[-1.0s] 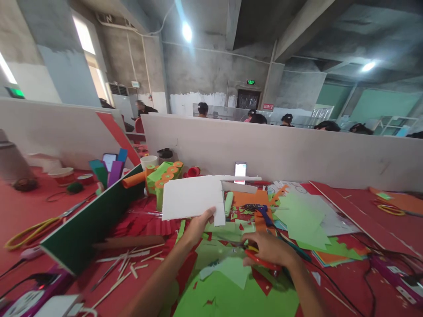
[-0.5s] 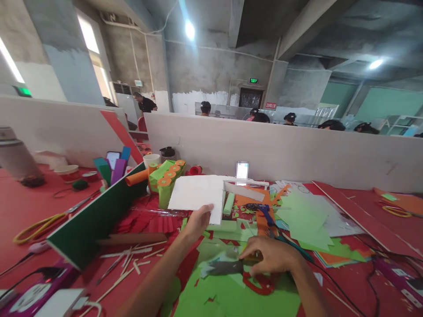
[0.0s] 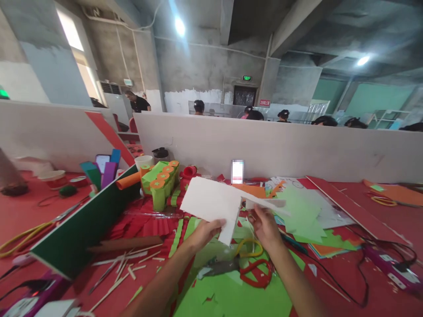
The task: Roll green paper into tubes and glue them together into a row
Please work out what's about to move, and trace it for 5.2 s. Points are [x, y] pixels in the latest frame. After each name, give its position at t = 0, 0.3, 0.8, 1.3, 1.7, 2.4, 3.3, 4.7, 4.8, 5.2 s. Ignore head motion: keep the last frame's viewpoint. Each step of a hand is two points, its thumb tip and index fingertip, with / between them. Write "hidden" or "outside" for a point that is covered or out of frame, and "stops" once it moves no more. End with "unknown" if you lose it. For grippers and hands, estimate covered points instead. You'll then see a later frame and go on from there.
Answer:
white foam sheet: [211, 202] [201, 197] [254, 178] [293, 184] stops
white foam strip: [262, 203] [250, 194] [274, 199] [267, 198] [256, 204] [254, 207] [243, 212] hidden hidden hidden
left hand: [224, 219]/[227, 212] [221, 211]/[222, 211] [232, 219]/[229, 227] [226, 223]/[226, 219] [218, 232]/[222, 220] [227, 232]/[227, 217] [223, 229]/[222, 220] [223, 237]/[225, 226] stops
right hand: [258, 204]/[258, 203] [269, 203]/[265, 204] [269, 200]/[265, 204] [257, 204]/[257, 204] [250, 210]/[252, 207] [248, 212]/[250, 209] [254, 204]/[255, 206] [240, 225]/[236, 219] stops

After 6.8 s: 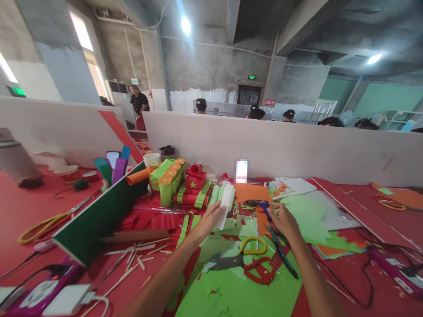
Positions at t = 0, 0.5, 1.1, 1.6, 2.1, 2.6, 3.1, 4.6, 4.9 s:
blue hot glue gun: [260, 205] [261, 205] [265, 202] [269, 195] [268, 196] [267, 198] [273, 193] [273, 195] [275, 191]

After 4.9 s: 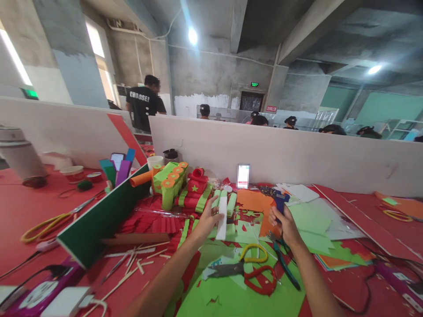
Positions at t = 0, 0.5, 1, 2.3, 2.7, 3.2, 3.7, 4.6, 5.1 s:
white foam strip: [222, 217] [221, 220] [224, 227] stops
blue hot glue gun: [277, 197] [263, 204] [258, 210] [258, 211] [258, 211] [258, 210] [256, 213] stops
left hand: [224, 216]/[220, 198] [225, 211]/[222, 201] [228, 217]/[226, 204] [230, 215]/[227, 209] stops
right hand: [272, 208]/[276, 212] [261, 215]/[264, 222] [256, 213]/[254, 222] [255, 213]/[259, 226] [255, 212]/[260, 228] [254, 213]/[261, 228] [253, 216]/[254, 228] [253, 218]/[258, 231] [254, 216]/[259, 229]

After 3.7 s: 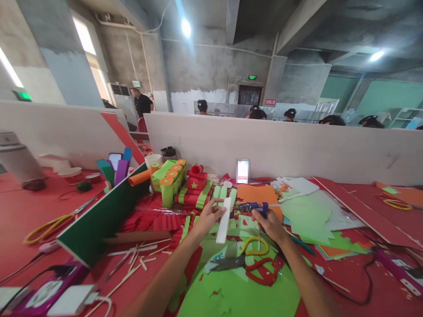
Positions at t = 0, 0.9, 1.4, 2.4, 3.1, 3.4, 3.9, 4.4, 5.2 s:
right hand: [253, 211]/[254, 222] [253, 212]/[258, 225] [254, 210]/[259, 223] [262, 204]/[258, 217] [259, 204]/[258, 218] [260, 203]/[261, 218] [257, 205]/[255, 218] [256, 207]/[256, 219] [256, 209]/[258, 223]

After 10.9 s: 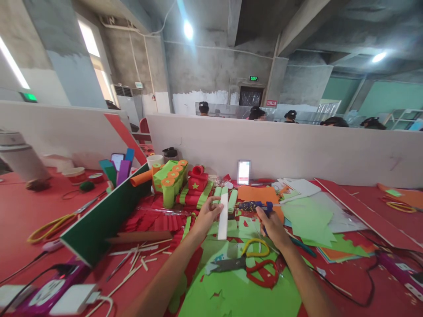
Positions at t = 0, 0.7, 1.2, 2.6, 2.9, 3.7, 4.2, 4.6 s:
blue hot glue gun: [260, 208] [261, 208] [257, 211] [252, 225] [266, 213] [261, 200] [289, 198] [285, 201]
right hand: [256, 209]/[261, 224] [261, 206]/[263, 221] [252, 212]/[261, 228] [251, 227]/[260, 242] [272, 215]/[259, 227] [261, 214]/[257, 214] [293, 200]/[281, 212] [288, 203]/[283, 217]

